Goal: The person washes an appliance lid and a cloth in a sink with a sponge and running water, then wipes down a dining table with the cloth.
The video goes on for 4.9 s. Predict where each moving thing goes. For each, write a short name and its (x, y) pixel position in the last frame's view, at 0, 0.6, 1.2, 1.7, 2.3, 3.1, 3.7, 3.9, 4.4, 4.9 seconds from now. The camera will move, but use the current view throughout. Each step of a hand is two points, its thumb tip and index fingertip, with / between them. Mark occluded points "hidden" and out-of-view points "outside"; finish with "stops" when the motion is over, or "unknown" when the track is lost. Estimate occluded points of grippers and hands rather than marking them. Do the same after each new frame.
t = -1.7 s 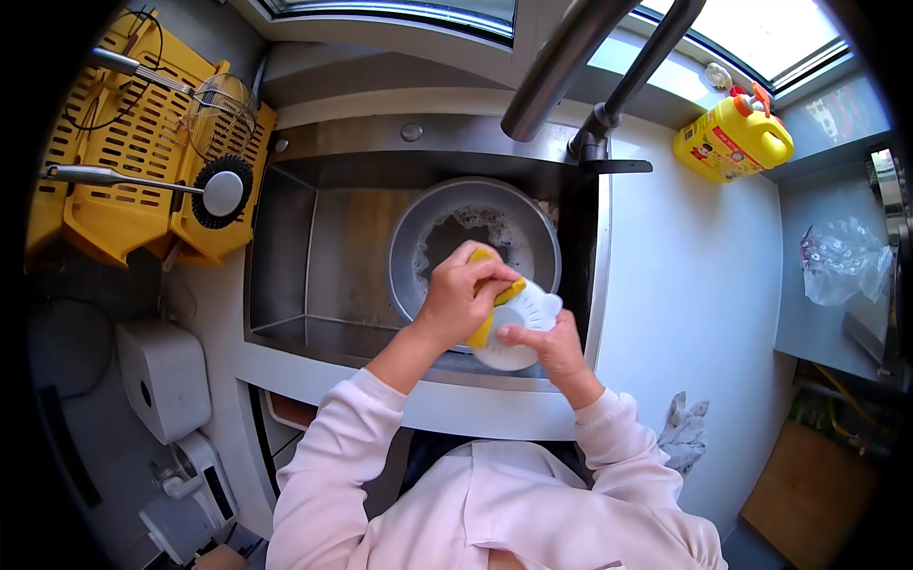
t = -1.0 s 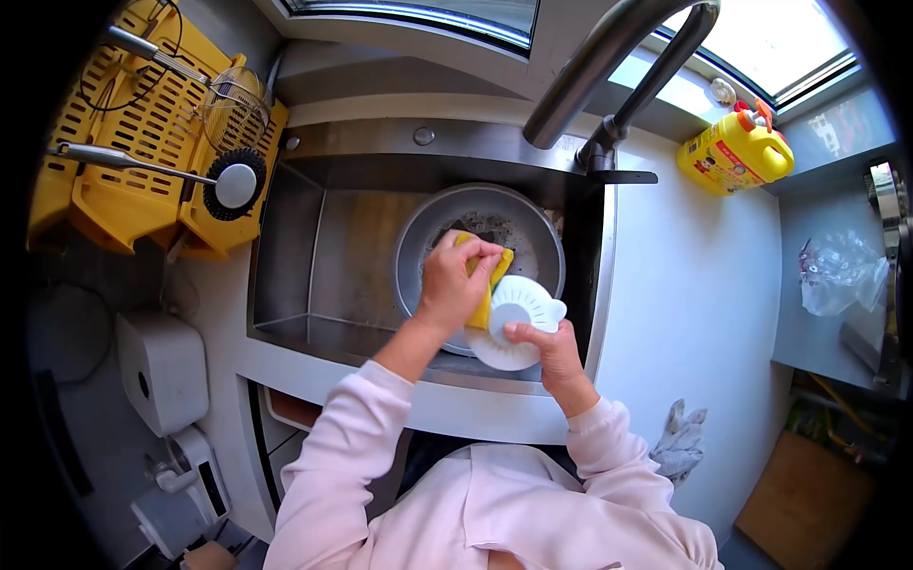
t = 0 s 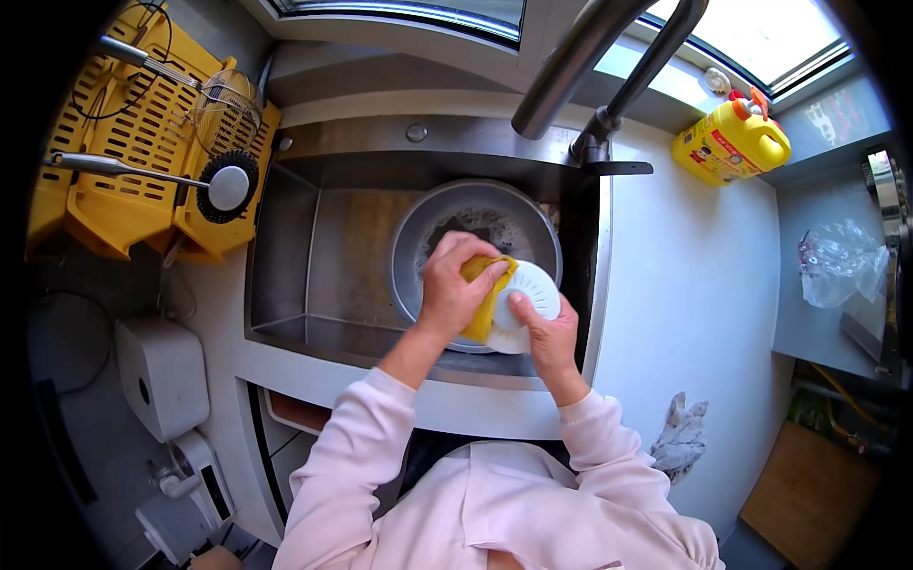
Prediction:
white round appliance lid: (516, 305) (524, 325) (515, 306) (507, 335) (512, 322) (491, 244) (496, 226) (496, 221) (453, 228) (460, 269)
yellow sponge: (485, 295) (473, 334) (473, 315) (473, 327) (467, 281) (423, 267) stops
left hand: (501, 265)/(494, 259) (494, 316)/(485, 310) (486, 280)/(476, 278) (502, 310)/(499, 302) (482, 257)/(474, 251) (464, 234)/(472, 228) (472, 218)/(481, 214) (473, 214)/(481, 209) (436, 236)/(437, 223) (467, 283)/(445, 252)
right hand: (515, 297)/(523, 279) (521, 312)/(527, 294) (500, 321)/(517, 290) (497, 345)/(503, 314) (504, 339)/(514, 303) (631, 151)/(622, 163) (629, 163)/(619, 171) (626, 166)/(613, 174) (466, 232)/(461, 236) (472, 279)/(472, 276)

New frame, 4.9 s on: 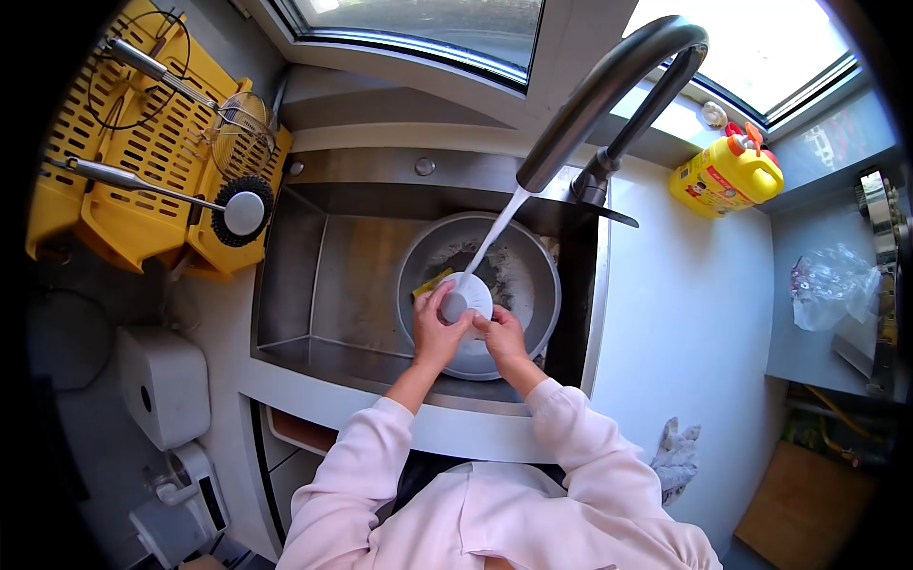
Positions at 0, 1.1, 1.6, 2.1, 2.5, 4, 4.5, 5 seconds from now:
white round appliance lid: (464, 301) (377, 298) (464, 269) (480, 264) (485, 262) (427, 296) (388, 257) (376, 358)
dark faucet lever: (613, 215) (613, 215) (622, 213) (622, 219) (622, 220) (615, 241) (592, 255) (622, 208)
left hand: (470, 315)/(450, 285) (337, 290)/(360, 275) (438, 253)/(464, 255) (459, 248)/(477, 250) (462, 248)/(483, 249) (405, 283)/(429, 291) (385, 295)/(405, 299) (362, 334)/(365, 329)
right hand: (475, 310)/(475, 307) (575, 267)/(568, 279) (642, 198)/(630, 204) (637, 211)/(621, 215) (635, 213)/(620, 215) (511, 335)/(499, 336) (540, 395)/(543, 369) (469, 368)/(459, 349)

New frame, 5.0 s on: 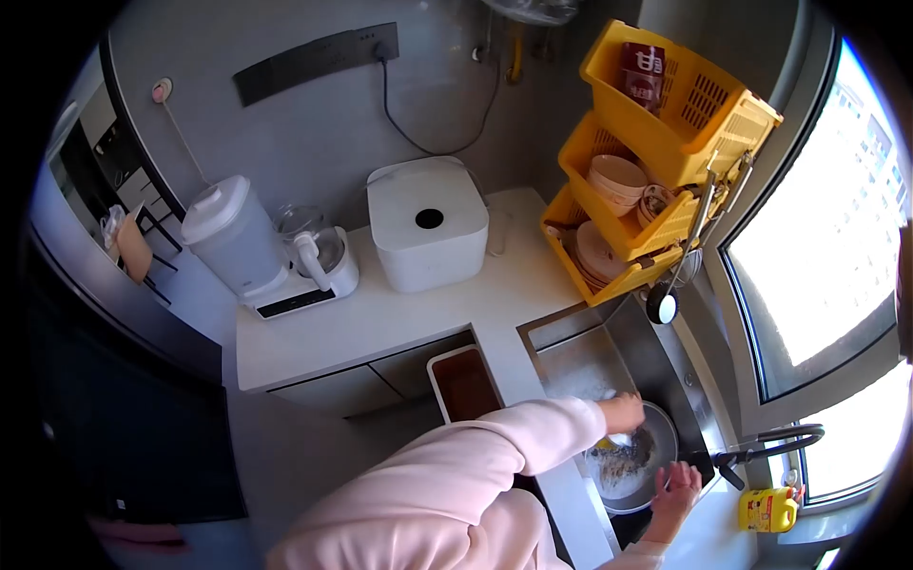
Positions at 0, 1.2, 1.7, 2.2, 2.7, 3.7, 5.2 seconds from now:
white round appliance lid: (618, 432) (301, 212) (312, 211) (299, 211) stops
yellow sponge: (603, 443) (603, 443) (603, 443) (603, 443) (624, 436) (703, 431) (703, 431)
beige cloth: (619, 463) (619, 463) (619, 463) (619, 463) (624, 460) (646, 461) (648, 461)
left hand: (646, 419)/(640, 417) (301, 194)/(291, 195) (309, 190)/(297, 195) (581, 376)/(587, 372) (602, 438)/(618, 437) (644, 455)/(636, 464) (627, 438)/(630, 440)
right hand: (698, 472)/(693, 465) (597, 423)/(592, 419) (601, 427)/(594, 420) (627, 465)/(626, 467) (607, 468)/(625, 457) (640, 455)/(627, 461) (667, 479)/(658, 481)

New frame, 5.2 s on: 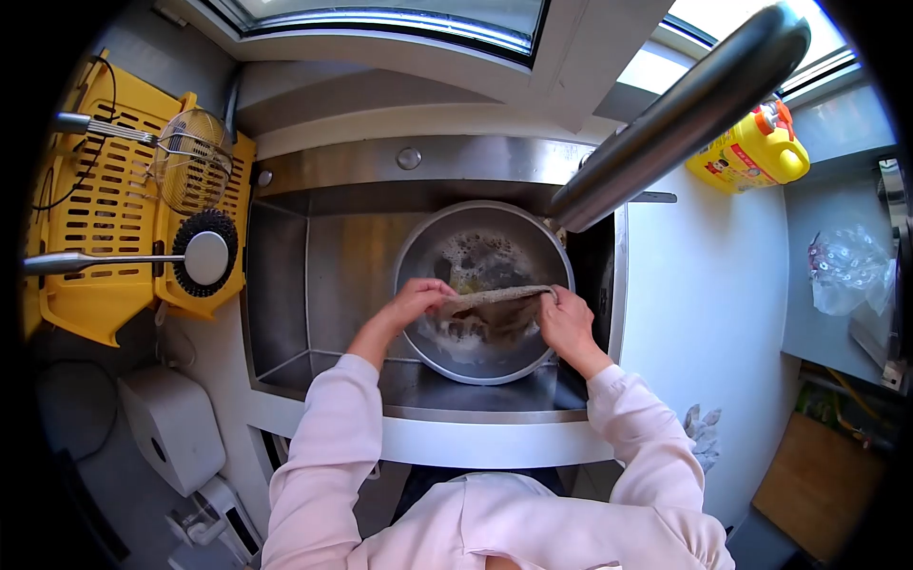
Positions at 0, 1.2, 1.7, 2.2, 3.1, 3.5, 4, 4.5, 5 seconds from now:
beige cloth: (494, 306) (470, 265) (464, 283) (461, 279) (470, 263) (458, 284) (458, 266) (454, 282) (459, 278)
left hand: (444, 307)/(454, 295) (454, 253)/(465, 255) (459, 282)/(460, 277) (448, 253)/(457, 253) (450, 268)/(437, 257) (450, 260)/(471, 266) (451, 272)/(432, 259) (444, 258)/(459, 261) (456, 310)/(436, 263)
right hand: (547, 294)/(543, 298) (470, 283)/(478, 275) (464, 277)/(472, 291) (451, 285)/(470, 270) (478, 280)/(500, 257) (438, 296)/(447, 303) (484, 273)/(508, 263) (427, 299)/(437, 311) (482, 288)/(513, 283)

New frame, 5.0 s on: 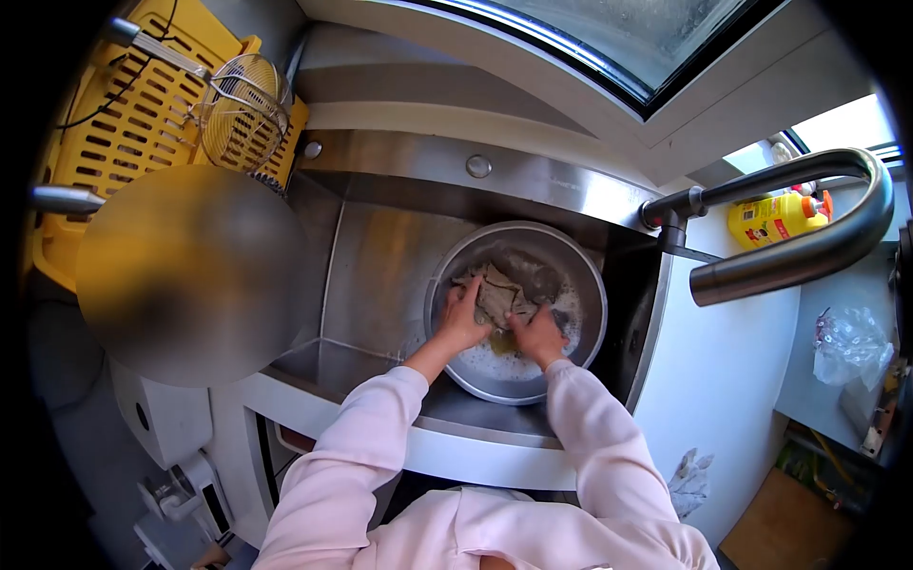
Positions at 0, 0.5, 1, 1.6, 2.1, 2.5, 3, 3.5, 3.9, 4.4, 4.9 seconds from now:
beige cloth: (498, 295) (548, 352) (510, 397) (547, 346) (511, 390) (517, 358) (512, 353) (524, 346) (510, 384) (515, 429) (559, 410)
left hand: (491, 326)/(479, 275) (548, 378)/(538, 350) (503, 370)/(516, 337) (538, 331)/(543, 323) (535, 348)/(554, 330) (525, 309)/(535, 318) (498, 310)/(508, 314) (494, 309)/(503, 308) (472, 368)/(484, 346) (501, 448)/(507, 396) (537, 410)/(545, 379)
right hand: (520, 309)/(547, 308) (549, 310)/(533, 315) (505, 402)/(491, 385) (516, 356)/(516, 348) (491, 404)/(503, 402) (491, 373)/(496, 365) (499, 368)/(509, 359) (531, 386)/(552, 366) (598, 395)/(585, 393) (526, 424)/(520, 402) (572, 403)/(569, 387)

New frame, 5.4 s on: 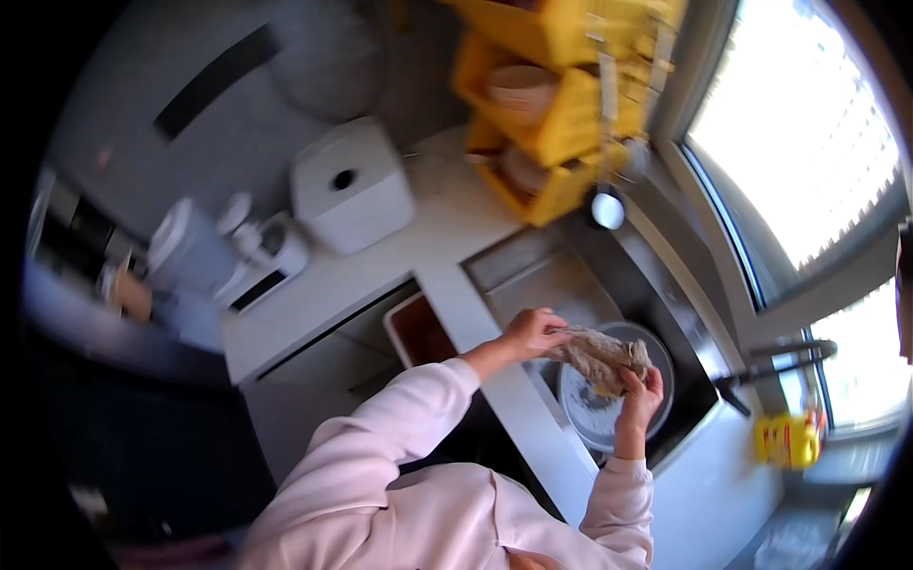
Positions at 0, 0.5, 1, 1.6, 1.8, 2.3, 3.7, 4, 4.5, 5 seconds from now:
beige cloth: (602, 358) (307, 400) (214, 397) (174, 403) (161, 391) (140, 327) (146, 222) (141, 215) (125, 230) (106, 270)
left hand: (569, 337)/(568, 327) (290, 439)/(295, 425) (188, 408)/(189, 401) (128, 380)/(132, 366) (119, 369)/(124, 359) (138, 317)/(135, 309) (145, 219)/(149, 218) (142, 213)/(145, 213) (126, 226)/(127, 225) (107, 264)/(107, 268)
right hand: (627, 369)/(637, 363) (337, 383)/(332, 383) (235, 381)/(240, 373) (159, 390)/(161, 387) (150, 383)/(151, 377) (133, 325)/(136, 322) (151, 219)/(151, 219) (137, 222)/(138, 224) (128, 224)/(129, 226) (125, 245)/(126, 246)

